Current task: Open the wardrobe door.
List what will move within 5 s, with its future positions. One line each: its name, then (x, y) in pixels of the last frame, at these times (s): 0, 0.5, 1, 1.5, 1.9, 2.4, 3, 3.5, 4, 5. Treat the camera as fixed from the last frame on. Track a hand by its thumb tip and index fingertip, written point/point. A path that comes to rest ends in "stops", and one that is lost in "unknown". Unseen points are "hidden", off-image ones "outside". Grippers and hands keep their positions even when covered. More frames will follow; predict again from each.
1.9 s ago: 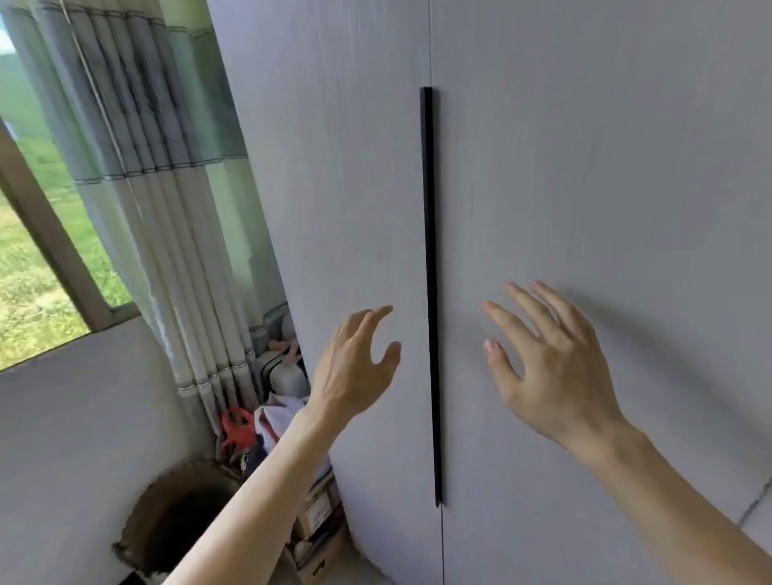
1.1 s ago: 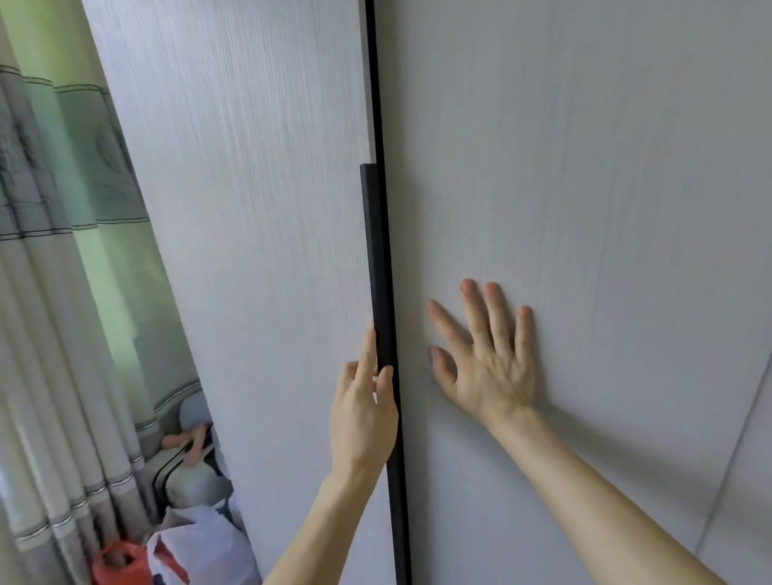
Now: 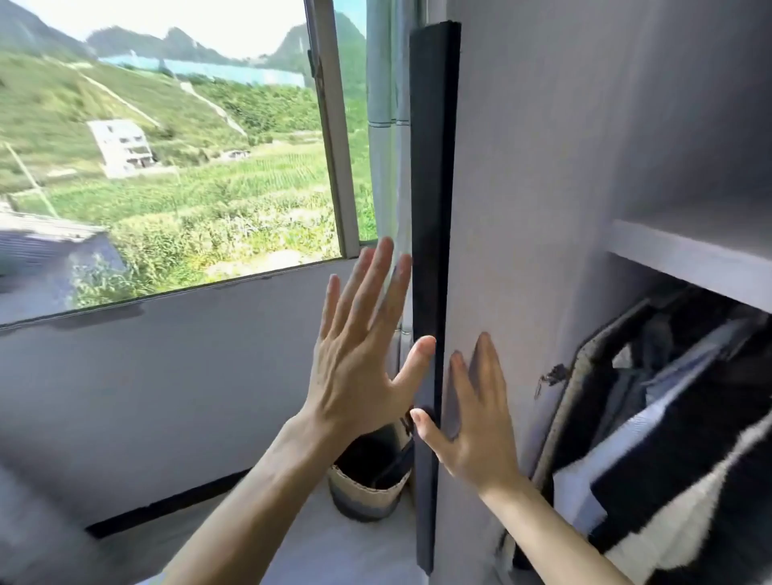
wardrobe door with long black handle: (519, 265) (511, 234) (528, 206) stops
left hand: (424, 332)/(396, 254) (373, 285)/(353, 227) (360, 365)/(375, 302) (591, 504)/(629, 477) outside outside outside unknown
right hand: (416, 407)/(457, 343) (372, 362)/(403, 310) (433, 393)/(439, 341) outside outside outside outside unknown

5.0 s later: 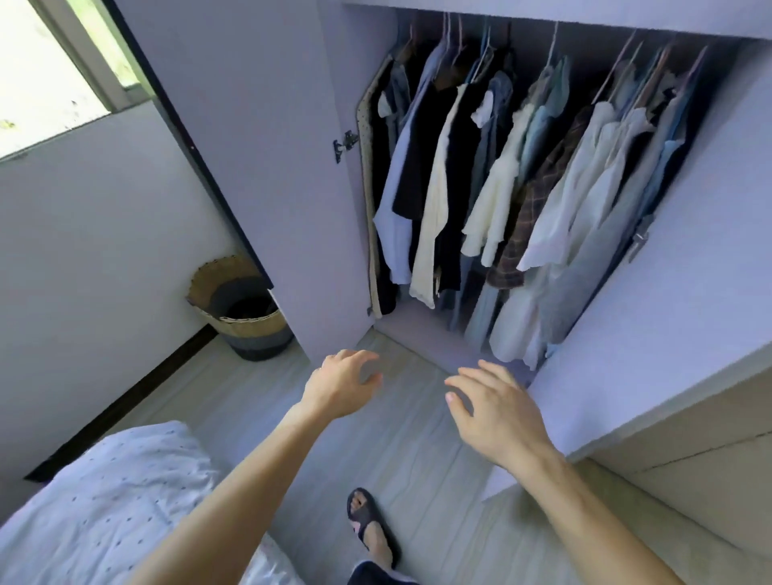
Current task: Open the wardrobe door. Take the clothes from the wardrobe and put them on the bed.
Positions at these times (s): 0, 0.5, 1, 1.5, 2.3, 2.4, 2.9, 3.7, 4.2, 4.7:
cream polka-dot top on blue hanger: (367, 187) (367, 187) (367, 187) (370, 192) (370, 164) (367, 162) (352, 178) (227, 359) (124, 420) (57, 366)
left hand: (380, 372)/(378, 353) (316, 216)/(319, 201) (359, 86)/(354, 78) (371, 88)/(367, 88) (371, 48)/(374, 38) (367, 50)/(369, 40) (331, 102)/(336, 90) (128, 321)/(140, 321) (13, 305)/(32, 311) outside
right hand: (453, 392)/(447, 381) (381, 197)/(383, 191) (402, 0)/outside outside outside outside (369, 89)/(378, 73) (164, 257)/(178, 267) (18, 296)/(25, 298) (95, 271)/(88, 240)

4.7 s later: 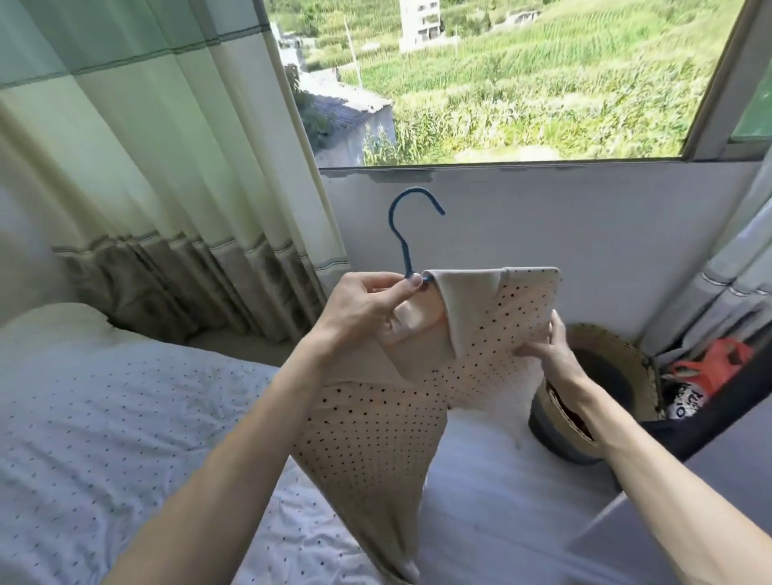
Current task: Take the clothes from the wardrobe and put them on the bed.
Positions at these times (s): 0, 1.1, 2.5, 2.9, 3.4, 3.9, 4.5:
cream polka-dot top on blue hanger: (416, 392) (277, 358) (272, 398) (279, 395) (267, 371) (272, 459) (272, 459)
left hand: (420, 274)/(423, 286) (213, 324)/(220, 331) (251, 409)/(235, 400) (309, 438)/(316, 416) (328, 390)/(340, 383) (517, 418)/(547, 411) outside
right hand: (511, 354)/(535, 310) (356, 374)/(361, 371) (359, 420)/(362, 417) (391, 404)/(397, 394) (380, 397)/(378, 391) (594, 526)/(599, 504) unknown

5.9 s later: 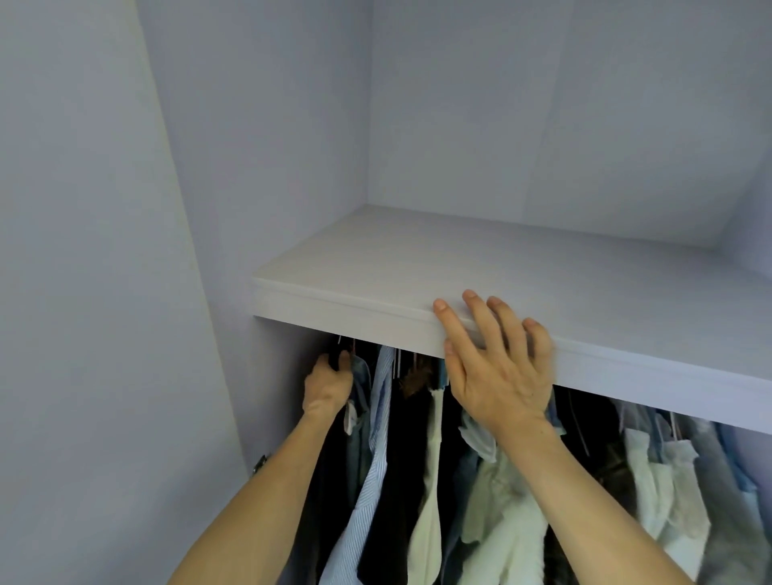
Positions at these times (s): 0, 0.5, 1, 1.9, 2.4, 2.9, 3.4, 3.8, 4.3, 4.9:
black garment on metal hanger: (328, 476) (328, 481) (293, 525) hidden hidden hidden hidden hidden hidden hidden
left hand: (343, 355)/(331, 357) (327, 369)/(324, 359) (252, 531)/(270, 506) unknown
right hand: (454, 337)/(451, 297) (457, 334)/(452, 295) (342, 506)/(353, 479) unknown

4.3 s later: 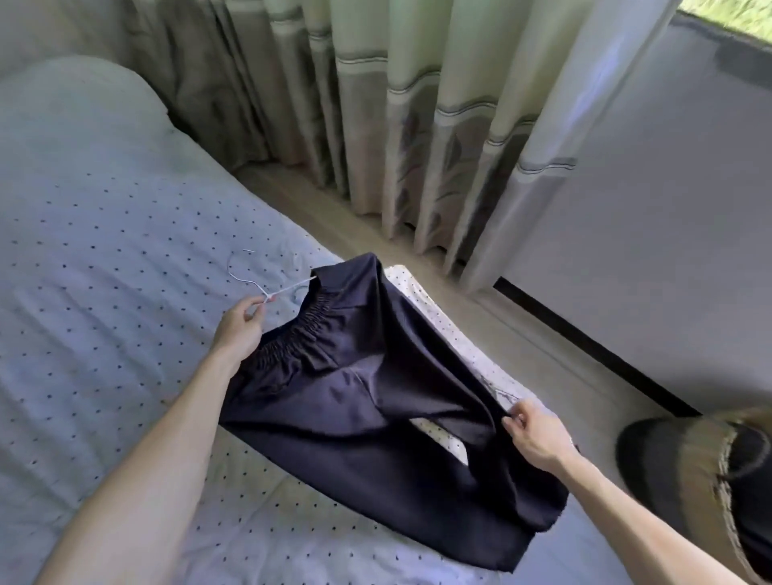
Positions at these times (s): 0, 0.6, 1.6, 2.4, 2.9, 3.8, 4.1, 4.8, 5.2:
black garment on metal hanger: (386, 404) (325, 301) (438, 406) hidden hidden hidden hidden hidden hidden
left hand: (263, 303)/(274, 300) (300, 298)/(311, 297) (404, 445)/(396, 405) outside unknown
right hand: (507, 419)/(510, 423) (559, 383)/(554, 393) (531, 518)/(528, 525) unknown

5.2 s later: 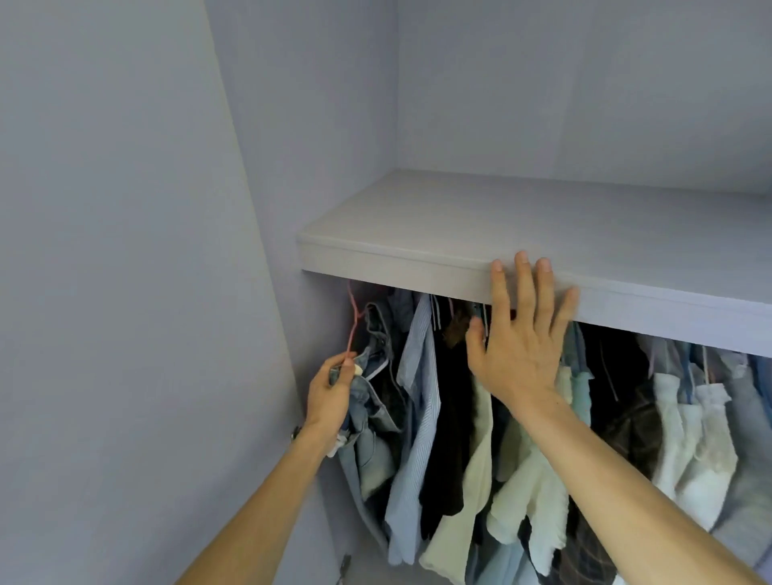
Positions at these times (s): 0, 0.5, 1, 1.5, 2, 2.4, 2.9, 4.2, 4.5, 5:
blue jeans on pink hanger: (370, 428) outside outside hidden hidden hidden hidden hidden hidden hidden
left hand: (351, 359)/(357, 355) (256, 537)/(274, 525) unknown
right hand: (483, 312)/(504, 262) (332, 443)/(324, 411) outside unknown

